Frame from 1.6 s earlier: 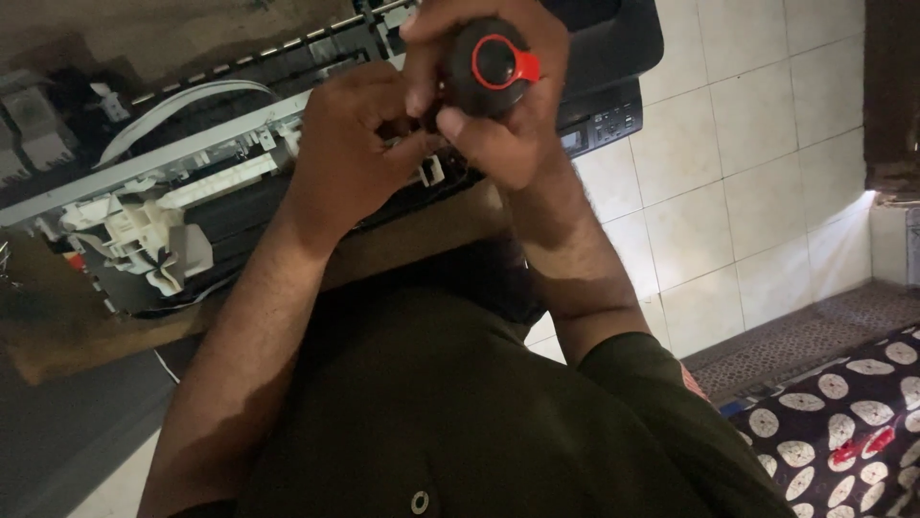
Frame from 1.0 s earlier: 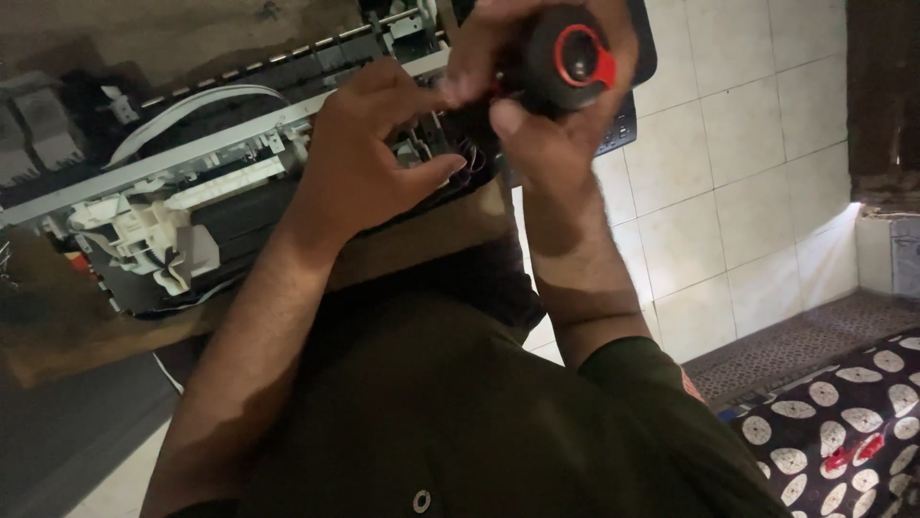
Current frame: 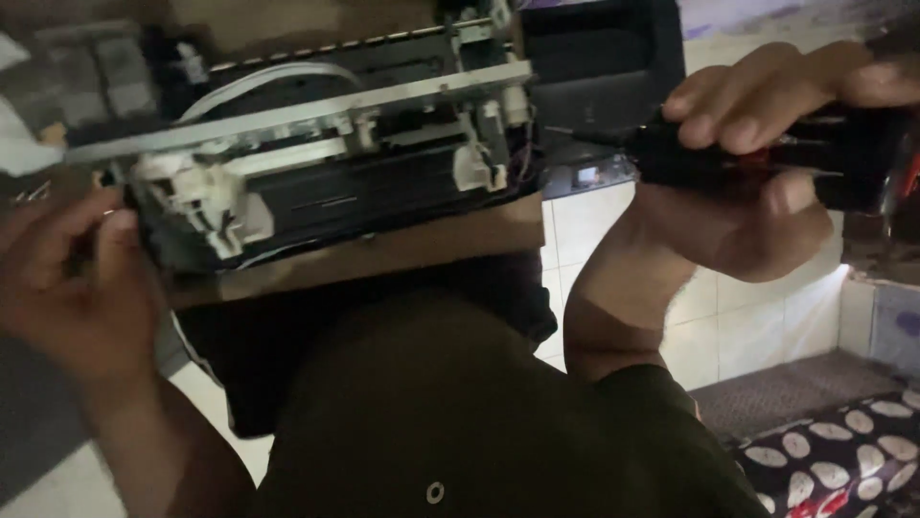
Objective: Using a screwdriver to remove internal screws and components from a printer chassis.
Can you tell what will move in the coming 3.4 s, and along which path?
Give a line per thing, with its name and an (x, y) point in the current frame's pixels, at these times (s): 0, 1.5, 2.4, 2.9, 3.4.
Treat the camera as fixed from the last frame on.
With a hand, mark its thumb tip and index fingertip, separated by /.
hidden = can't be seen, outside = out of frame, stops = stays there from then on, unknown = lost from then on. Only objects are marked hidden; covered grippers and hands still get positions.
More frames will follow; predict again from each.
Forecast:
black and red multi-bit screwdriver: (769, 155) (610, 83) (547, 38) (526, 42) (536, 37)
left hand: (125, 214)/(128, 196) (87, 244)/(86, 234) (107, 242)/(104, 231) (107, 242)/(107, 230) (42, 253)/(46, 235)
right hand: (793, 175)/(845, 98) (671, 81)/(636, 24) (551, 11)/outside (545, 61)/outside (598, 34)/(538, 10)

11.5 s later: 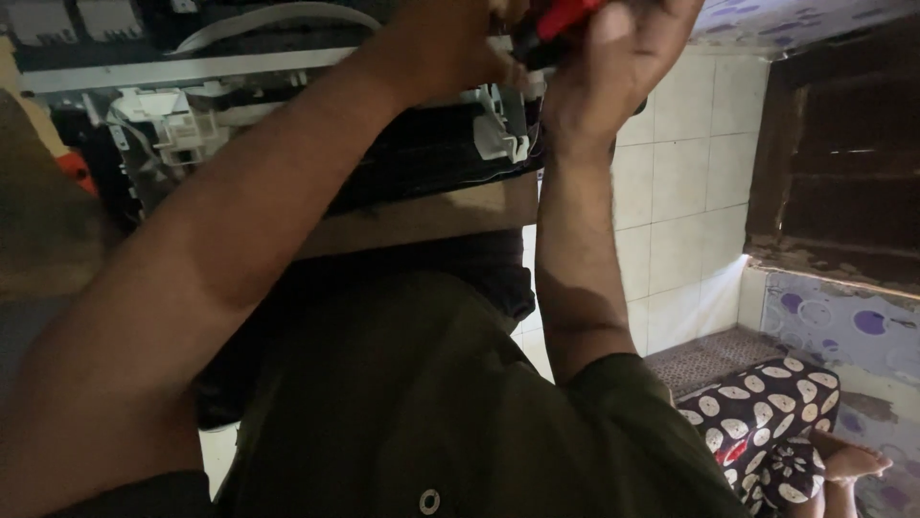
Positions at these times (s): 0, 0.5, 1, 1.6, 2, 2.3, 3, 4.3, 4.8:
black and red multi-bit screwdriver: (563, 20) (575, 18) (645, 53) (777, 119) (769, 131) (761, 139) (751, 147) (630, 35) outside
left hand: (523, 80)/(528, 40) (527, 73)/(520, 46) (531, 82)/(524, 51) (521, 34)/(549, 26) (537, 51)/(568, 43) (541, 66)/(547, 57) (521, 64)/(527, 59) (536, 84)/(514, 61) (518, 68)/(509, 58)

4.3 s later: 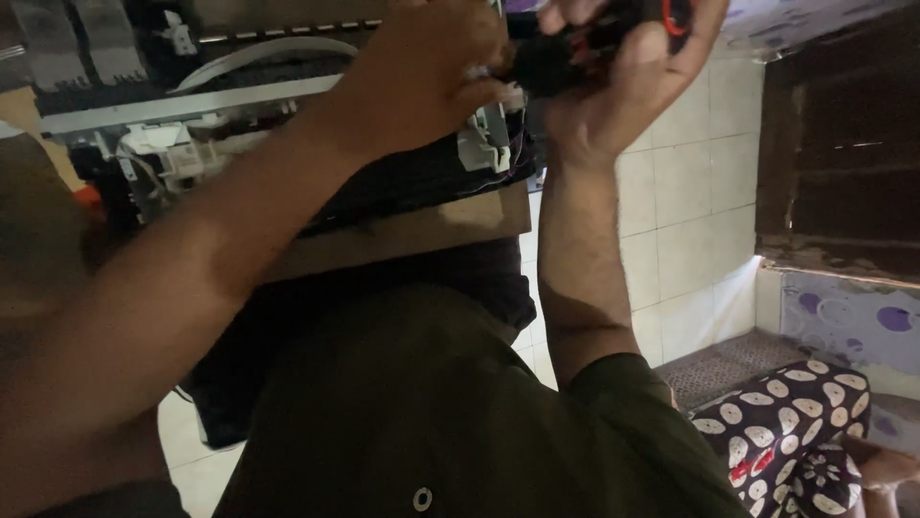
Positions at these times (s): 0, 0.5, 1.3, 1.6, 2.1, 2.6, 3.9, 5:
black and red multi-bit screwdriver: (592, 43) (570, 12) (552, 31) (560, 31) (553, 26) (552, 27) (548, 25) (586, 46)
left hand: (511, 95)/(488, 74) (494, 81)/(484, 73) (460, 61)/(440, 73) (461, 59)/(440, 72) (459, 56)/(437, 71) (458, 57)/(440, 69) (459, 60)/(440, 65) (461, 54)/(478, 48)
right hand: (643, 30)/outside (500, 49)/outside (490, 63)/(522, 2) (495, 61)/(529, 1) (491, 58)/outside (491, 60)/outside (488, 61)/outside (514, 68)/(554, 8)

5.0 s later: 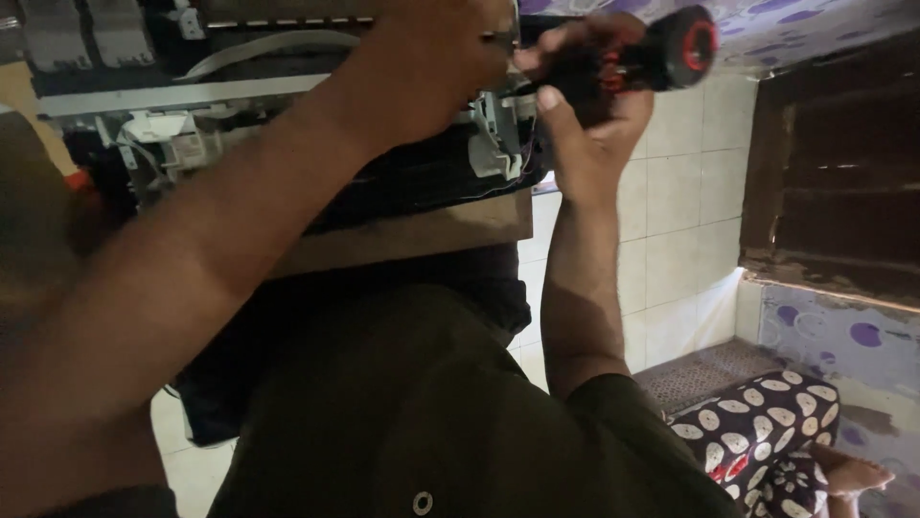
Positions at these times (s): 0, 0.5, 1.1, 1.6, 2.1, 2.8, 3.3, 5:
black and red multi-bit screwdriver: (615, 68) (711, 131) (706, 130) (708, 135) (708, 147) (726, 158) (714, 161) (701, 111)
left hand: (480, 62)/(498, 57) (517, 68)/(566, 57) (519, 78)/(538, 75) (527, 88)/(529, 82) (531, 105)/(556, 101) (529, 106)/(529, 102) (527, 101)/(520, 101) unknown
right hand: (541, 84)/(587, 28) (620, 130)/(688, 77) (616, 141)/(684, 84) (617, 146)/(680, 88) (622, 154)/(685, 101) (637, 163)/(700, 114) (633, 169)/(691, 117) (623, 134)/(690, 73)

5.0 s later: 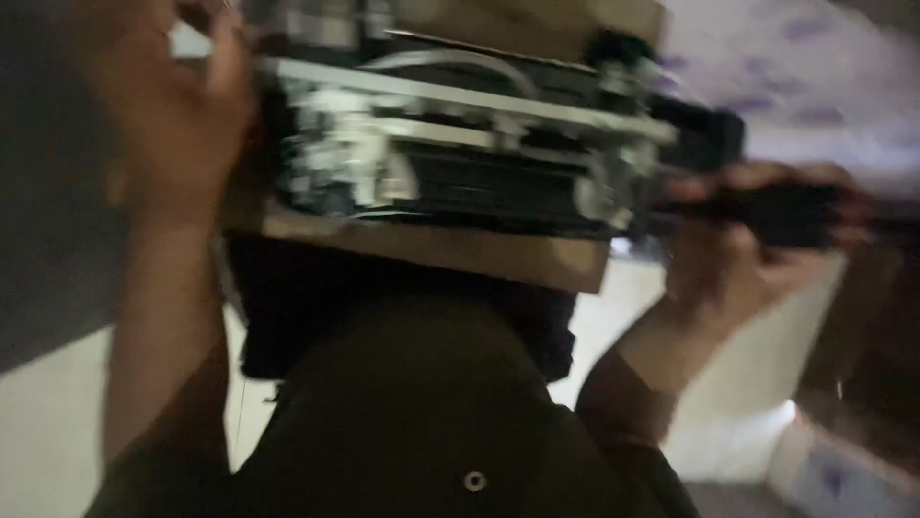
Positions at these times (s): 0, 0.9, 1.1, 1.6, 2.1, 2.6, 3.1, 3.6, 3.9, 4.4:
black and red multi-bit screwdriver: (812, 216) (587, 193) (468, 195) (391, 190) (445, 220) (453, 214) (467, 219) (464, 225) (438, 234) (150, 220)
right hand: (725, 215)/(810, 178) (522, 253)/(549, 169) (406, 272)/(426, 184) (594, 166)/(587, 146) (610, 167)/(594, 144) (619, 154)/(601, 148) (617, 155)/(602, 143) (596, 139)/(613, 140) (612, 162)/(619, 156) (564, 148)/(570, 134)

